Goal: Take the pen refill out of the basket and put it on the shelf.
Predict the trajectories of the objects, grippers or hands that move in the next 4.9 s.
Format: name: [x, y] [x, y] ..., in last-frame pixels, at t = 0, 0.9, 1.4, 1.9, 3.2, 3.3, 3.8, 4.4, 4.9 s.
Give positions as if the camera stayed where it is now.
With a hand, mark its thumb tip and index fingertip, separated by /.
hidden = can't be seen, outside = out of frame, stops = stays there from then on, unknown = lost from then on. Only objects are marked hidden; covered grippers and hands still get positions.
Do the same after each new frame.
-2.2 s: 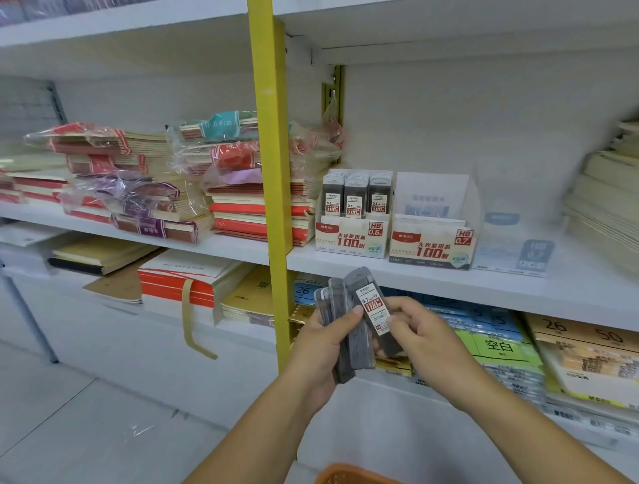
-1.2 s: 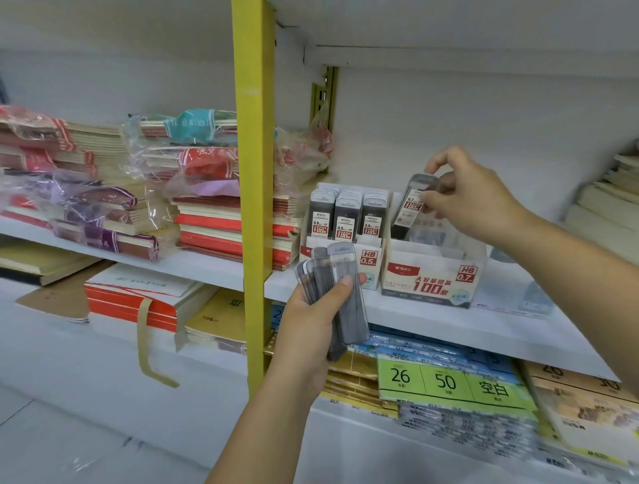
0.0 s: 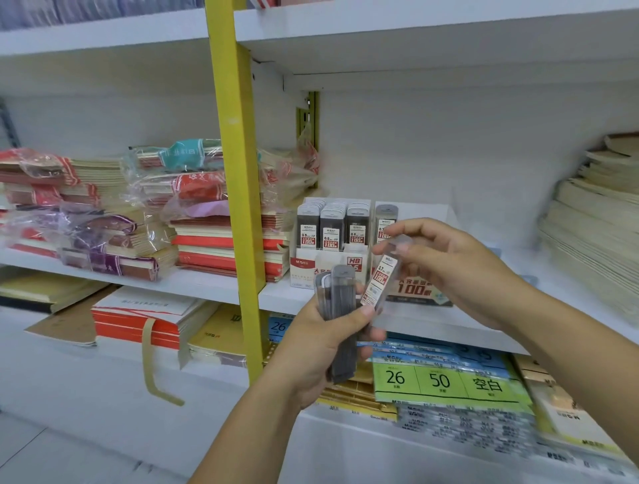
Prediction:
pencil lead refill case: [382, 277] [389, 224] [383, 221] [383, 221] hidden hidden hidden hidden hidden
pencil lead refill case: hidden hidden [347, 292] [372, 285] [385, 231] stops
pencil lead refill case: hidden hidden hidden hidden [337, 294] [345, 294] [364, 281] [395, 219] [357, 230]
pencil lead refill case: hidden hidden hidden hidden [317, 287] [320, 286] [320, 288] [315, 276] [299, 292]
bunch of lead refill cases: [337, 317] [327, 301] [329, 303] [327, 314] [325, 298] [332, 299] hidden hidden hidden
left hand: [373, 305]/[366, 291] [350, 295]/[353, 274] [349, 288]/[359, 274] [360, 306]/[358, 284] [344, 287]/[356, 276] [351, 287]/[364, 277] [368, 299]/[360, 279] [327, 275]/[338, 282] [308, 270]/[316, 272]
right hand: [393, 243]/[383, 234] [398, 200]/[393, 189] [375, 230]/[360, 222] [385, 252]/[372, 233] [386, 216]/[377, 206] [366, 242]/[355, 230] [388, 255]/[381, 248] [412, 194]/[421, 181] [355, 209]/[348, 202]

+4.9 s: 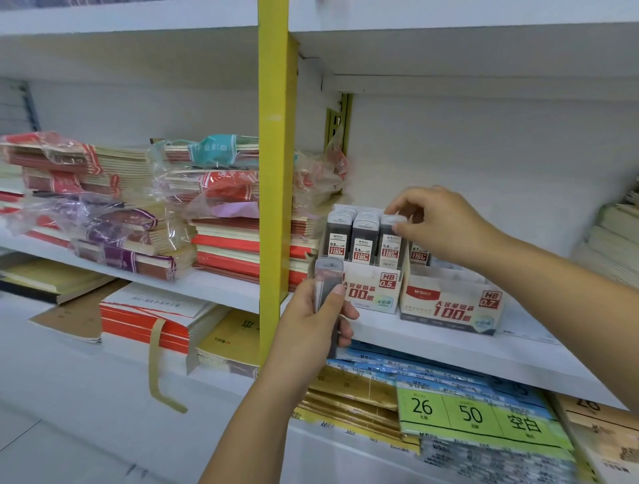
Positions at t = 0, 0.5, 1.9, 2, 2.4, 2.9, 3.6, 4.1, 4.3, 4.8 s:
pencil lead refill case: [329, 307] [350, 299] [455, 240] [450, 246] stops
left hand: [340, 284]/[348, 286] [360, 293]/[372, 283] [407, 310]/[402, 261] [406, 309]/[401, 261] [405, 319]/[401, 269] outside outside outside outside outside
right hand: [392, 221]/[384, 213] [377, 247]/[364, 233] [465, 217]/[452, 202] [453, 225]/[449, 207] [468, 222]/[457, 208] outside outside outside outside outside

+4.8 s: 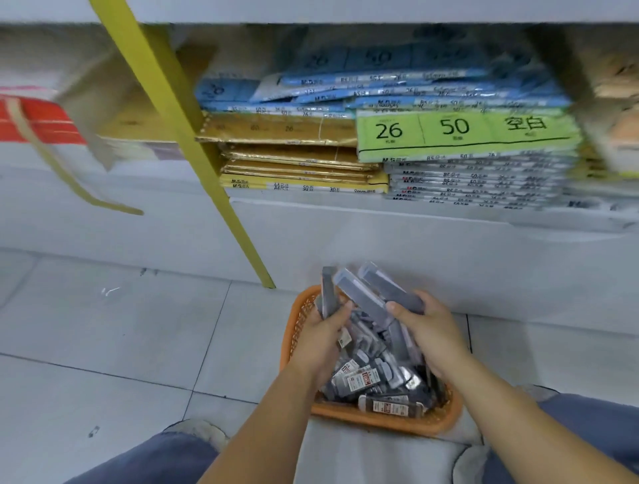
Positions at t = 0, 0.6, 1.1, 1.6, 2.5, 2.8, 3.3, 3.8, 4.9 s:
bunch of lead refill cases: [377, 296] [322, 257] [332, 170] [297, 149] [281, 4] outside outside outside outside
pencil lead refill case: hidden [414, 315] [400, 143] [364, 106] hidden outside outside outside hidden
left hand: [359, 304]/[354, 297] [332, 238]/[351, 236] [380, 148]/[383, 133] [322, 127]/[325, 115] outside outside outside outside outside
right hand: [385, 303]/[391, 298] [405, 317]/[383, 265] [394, 134]/[386, 82] [352, 107]/outside unknown

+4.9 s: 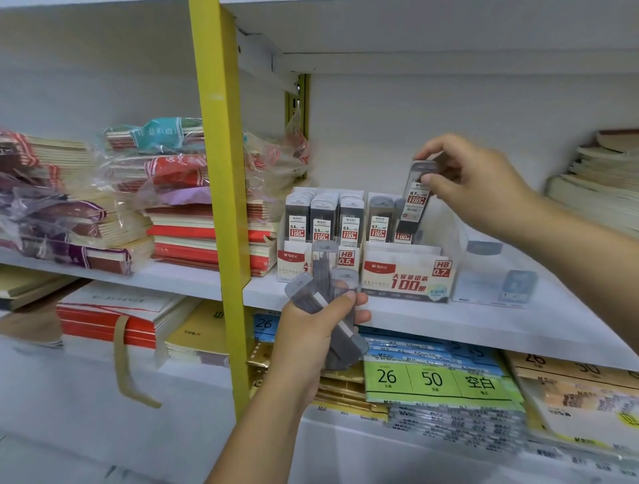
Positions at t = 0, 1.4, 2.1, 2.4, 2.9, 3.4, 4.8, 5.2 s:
bunch of lead refill cases: [329, 314] [351, 342] [341, 314] [343, 305] [349, 310] [372, 345] [345, 310] [343, 306]
pencil lead refill case: [414, 203] [405, 225] stops
pencil lead refill case: hidden [408, 331] [454, 191] [435, 215] [430, 229] [430, 229] [430, 229] hidden
pencil lead refill case: hidden hidden hidden hidden hidden [377, 348] [447, 193] [431, 226]
left hand: [349, 290]/[349, 283] [389, 339]/[385, 324] [372, 302]/[371, 297] [366, 280]/[369, 308] [368, 298]/[375, 292] [410, 342]/[405, 333] [357, 288]/[370, 298] [356, 287]/[367, 291]
right hand: [420, 177]/[413, 162] [410, 291]/[404, 288] [469, 172]/[468, 146] [435, 195]/[430, 179] [434, 191]/[431, 182] [386, 305]/[385, 278] [459, 167]/[467, 149] [427, 201]/[428, 194]

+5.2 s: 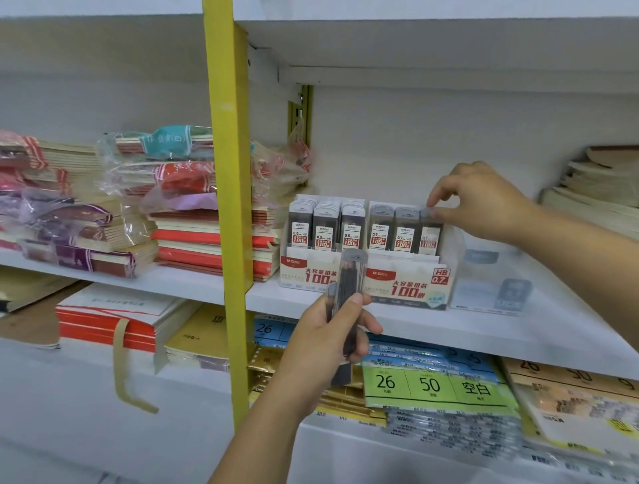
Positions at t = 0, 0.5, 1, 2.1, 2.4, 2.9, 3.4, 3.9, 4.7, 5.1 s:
pencil lead refill case: [348, 294] [377, 318] [408, 317] [435, 222] [429, 237] [435, 237] [435, 237] [435, 237] hidden hidden
pencil lead refill case: hidden [349, 356] [350, 359] [337, 334] [336, 331] [359, 345] [386, 322] [399, 300] [428, 237] [428, 233]
left hand: [359, 293]/[369, 297] [387, 315]/[397, 321] [396, 347]/[387, 333] [351, 299]/[358, 298] [348, 296]/[353, 292] [380, 317]/[394, 318] [379, 334]/[401, 338] [378, 319]/[394, 316] [384, 305]/[368, 252] [368, 386]/[369, 353]
right hand: [426, 210]/[428, 204] [391, 289]/[379, 266] [425, 287]/[421, 277] [448, 200]/[441, 186] [430, 212]/[427, 205] [385, 299]/[369, 286] [413, 302]/[407, 288] [421, 284]/[428, 263] [430, 214]/[428, 211] [438, 343]/[422, 335]

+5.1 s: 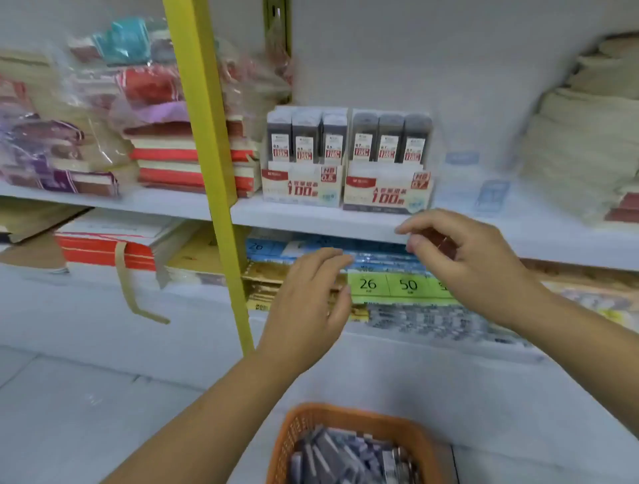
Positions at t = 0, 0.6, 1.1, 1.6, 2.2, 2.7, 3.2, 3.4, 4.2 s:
bunch of lead refill cases: hidden hidden [340, 455] [347, 457] [375, 459] [390, 459] [390, 431] [376, 419] [374, 256]
bunch of lead refill cases: hidden hidden [312, 458] [318, 454] [336, 453] [344, 450] [350, 423] [338, 408] [324, 275]
left hand: [347, 284]/[349, 257] outside/[305, 470] [320, 477]/[300, 451] [328, 472]/[315, 461] [323, 461]/[321, 454] [332, 449]/[331, 448] [360, 444]/[364, 429] [348, 402]/[355, 405] [341, 279]/[343, 279]
right hand: [409, 238]/[394, 232] [361, 474]/[366, 459] [347, 468]/[356, 457] [343, 476]/[352, 461] [370, 476]/[371, 465] [386, 478]/[385, 465] [378, 445]/[377, 427] [364, 433]/[363, 416] [343, 269]/[360, 236]

